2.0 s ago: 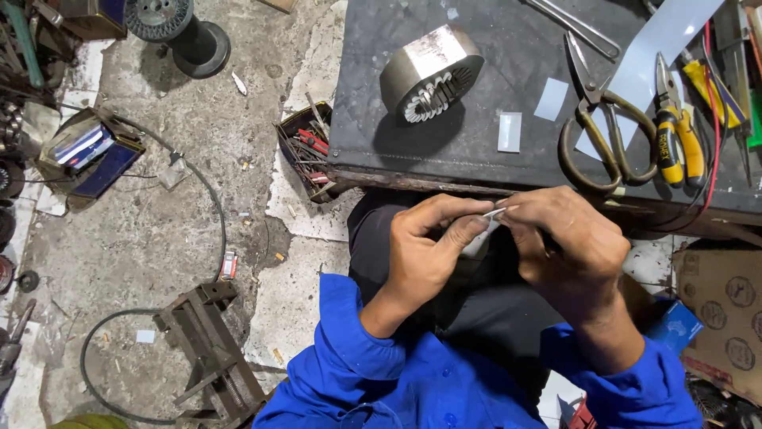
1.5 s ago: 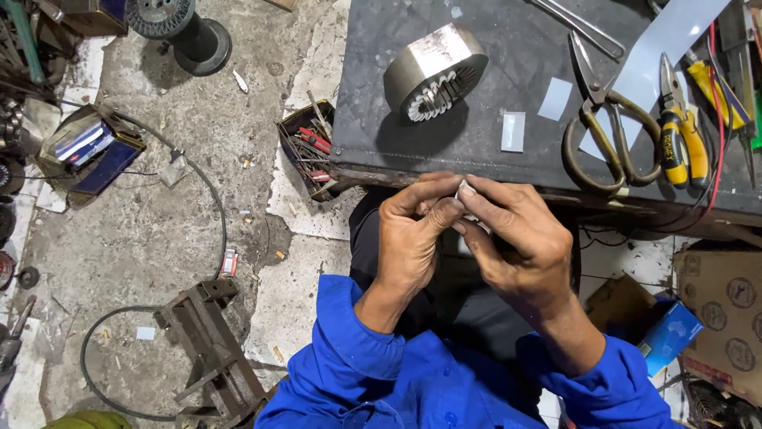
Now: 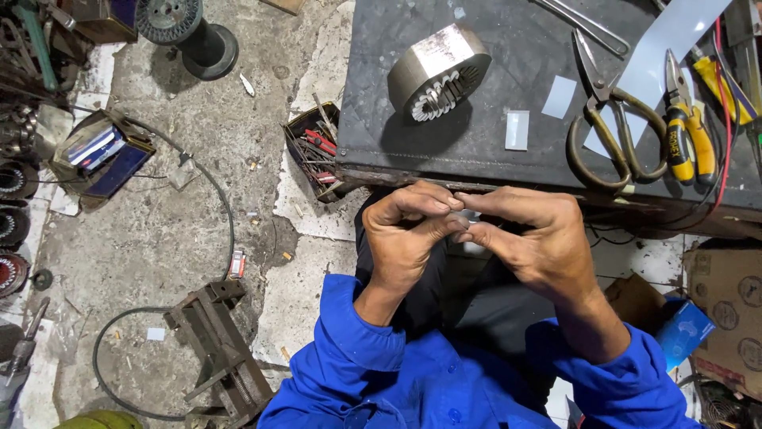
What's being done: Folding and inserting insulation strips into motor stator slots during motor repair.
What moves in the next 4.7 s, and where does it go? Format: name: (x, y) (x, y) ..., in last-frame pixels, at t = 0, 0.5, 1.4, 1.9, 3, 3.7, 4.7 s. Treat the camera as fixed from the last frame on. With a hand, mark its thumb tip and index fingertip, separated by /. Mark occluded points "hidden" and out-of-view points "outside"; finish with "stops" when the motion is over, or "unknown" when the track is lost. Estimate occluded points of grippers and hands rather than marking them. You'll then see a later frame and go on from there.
metal motor stator: (438, 73) (438, 73) (430, 55) (431, 54) (435, 61) (438, 66) (441, 68)
small white insulation strip: (464, 214) (469, 184) hidden hidden (456, 102) hidden hidden
left hand: (465, 221)/(444, 210) (468, 197)/(451, 172) (421, 42)/(413, 43) (426, 50)/(416, 41) (434, 64)/(422, 48) (437, 70)/(426, 55) (445, 62)/(415, 90)
right hand: (459, 229)/(460, 198) (466, 195)/(475, 171) (459, 83)/(462, 88) (458, 86)/(465, 94) (463, 113)/(461, 111) (466, 89)/(489, 116) (483, 87)/(490, 50)

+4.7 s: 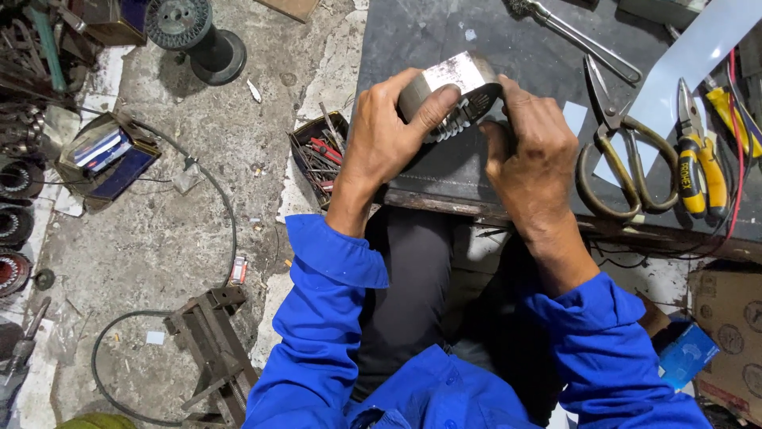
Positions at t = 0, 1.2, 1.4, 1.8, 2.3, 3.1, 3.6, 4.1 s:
metal motor stator: (451, 95) (452, 105) (450, 111) (448, 113) (449, 117) stops
small white insulation strip: (573, 119) hidden hidden (567, 134) (562, 136) (565, 138) (563, 114) (485, 225)
left hand: (455, 92)/(424, 116) (439, 118)/(440, 78) (436, 123)/(442, 85) (459, 148)/(440, 64) (437, 131)/(445, 79) (366, 140)/(368, 146) (490, 233)/(485, 219) (463, 221)/(457, 211)
right hand: (493, 113)/(501, 78) (544, 146)/(556, 106) (546, 151)/(556, 102) (547, 152)/(560, 106) (549, 158)/(560, 115) (610, 127)/(599, 105) (593, 126)/(578, 106) (504, 225)/(507, 216)

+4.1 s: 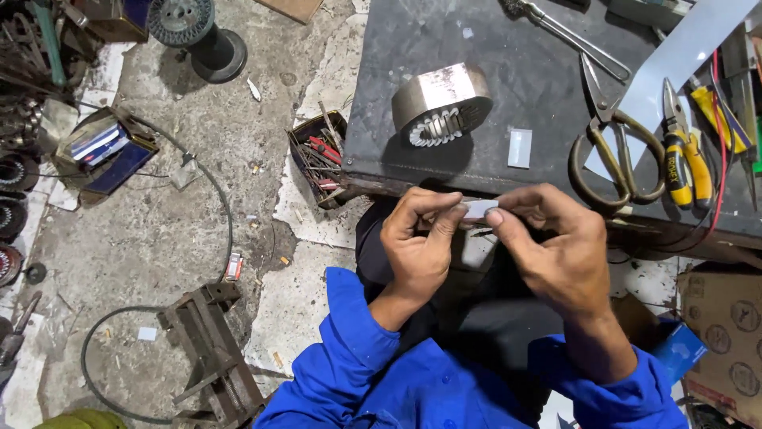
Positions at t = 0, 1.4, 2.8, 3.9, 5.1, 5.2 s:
small white insulation strip: (479, 210) (477, 221) (488, 220) (474, 207) (492, 220) (492, 222)
left hand: (457, 205)/(452, 196) (473, 219)/(476, 210) (482, 215)/(486, 210) (470, 202)/(470, 199) (488, 210)/(492, 207) (484, 216)/(488, 214)
right hand: (497, 210)/(500, 202) (483, 223)/(480, 220) (496, 214)/(487, 210) (469, 227)/(474, 209) (493, 221)/(490, 217) (504, 223)/(492, 221)

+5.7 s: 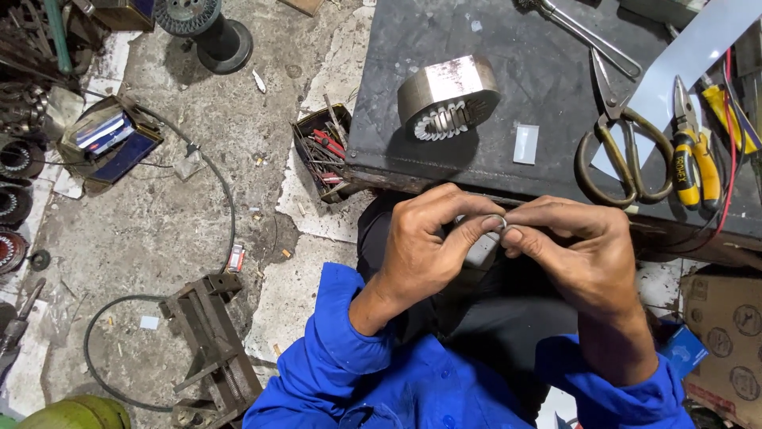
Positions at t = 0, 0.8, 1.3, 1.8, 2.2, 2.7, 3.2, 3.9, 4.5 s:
small white insulation strip: (501, 222) (498, 218) (491, 218) (495, 220) (499, 222) (483, 216) (452, 206) (438, 193) (455, 209)
yellow-handled needle-nose pliers: (689, 141) (689, 141) (689, 141) (689, 141) (689, 141) (689, 141) (686, 137) (729, 150) (551, 222)
left hand: (496, 218)/(499, 216) (492, 211)/(495, 212) (485, 204)/(489, 205) (490, 207)/(492, 208) (500, 219)/(494, 221) (487, 216)/(488, 213) (476, 208)/(473, 201) (455, 191)/(462, 193) (477, 216)/(480, 211)
right hand: (504, 234)/(503, 224) (501, 227)/(502, 217) (498, 222)/(500, 216) (501, 222)/(500, 218) (503, 227)/(500, 230) (535, 204)/(537, 189) (663, 166)/(697, 135) (727, 147)/(729, 121) (584, 206)/(543, 186)

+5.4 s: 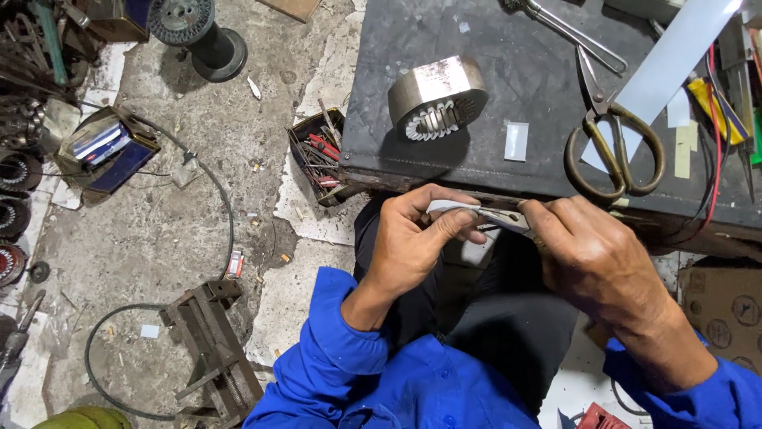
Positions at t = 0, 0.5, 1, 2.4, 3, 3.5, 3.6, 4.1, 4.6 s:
small white insulation strip: (451, 206) (450, 203) (455, 204) (454, 187) (500, 215) (489, 209) (491, 211) (483, 213) (456, 196)
yellow-handled needle-nose pliers: (526, 225) (519, 224) (522, 225) (495, 230) (584, 214) (554, 209) (558, 206) (555, 205) (540, 214)
left hand: (470, 213)/(473, 205) (469, 210)/(468, 208) (471, 212)/(468, 214) (475, 189)/(481, 184) (506, 226)/(498, 230) (486, 208)/(487, 207) (487, 211)/(487, 207) (502, 226)/(493, 213) (474, 203)/(479, 200)
right hand: (557, 232)/(527, 206) (550, 231)/(526, 215) (555, 230)/(528, 213) (473, 232)/(477, 217) (535, 229)/(566, 211) (510, 220)/(527, 202) (512, 217)/(528, 202) (511, 218)/(522, 201) (571, 211)/(533, 183)

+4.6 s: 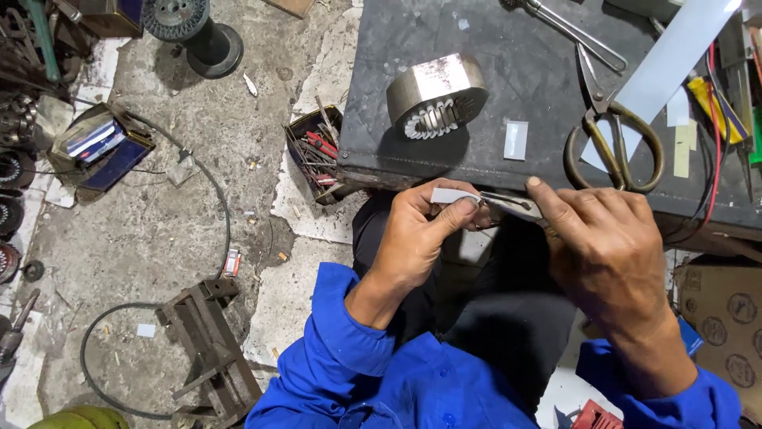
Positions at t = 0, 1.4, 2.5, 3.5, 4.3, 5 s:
small white insulation strip: (455, 195) (454, 200) (464, 187) (436, 188) (487, 227) (479, 208)
yellow-handled needle-nose pliers: (539, 214) (521, 228) (517, 226) (662, 124) (677, 121) (677, 121)
left hand: (473, 203)/(478, 199) (473, 212)/(474, 212) (474, 195)/(477, 198) (444, 191)/(469, 194) (484, 231)/(483, 221) (490, 222)/(484, 191)
right hand: (570, 211)/(532, 182) (551, 243)/(521, 209) (548, 258)/(516, 204) (633, 136)/(682, 102) (508, 227)/(508, 221) (485, 223)/(478, 210)

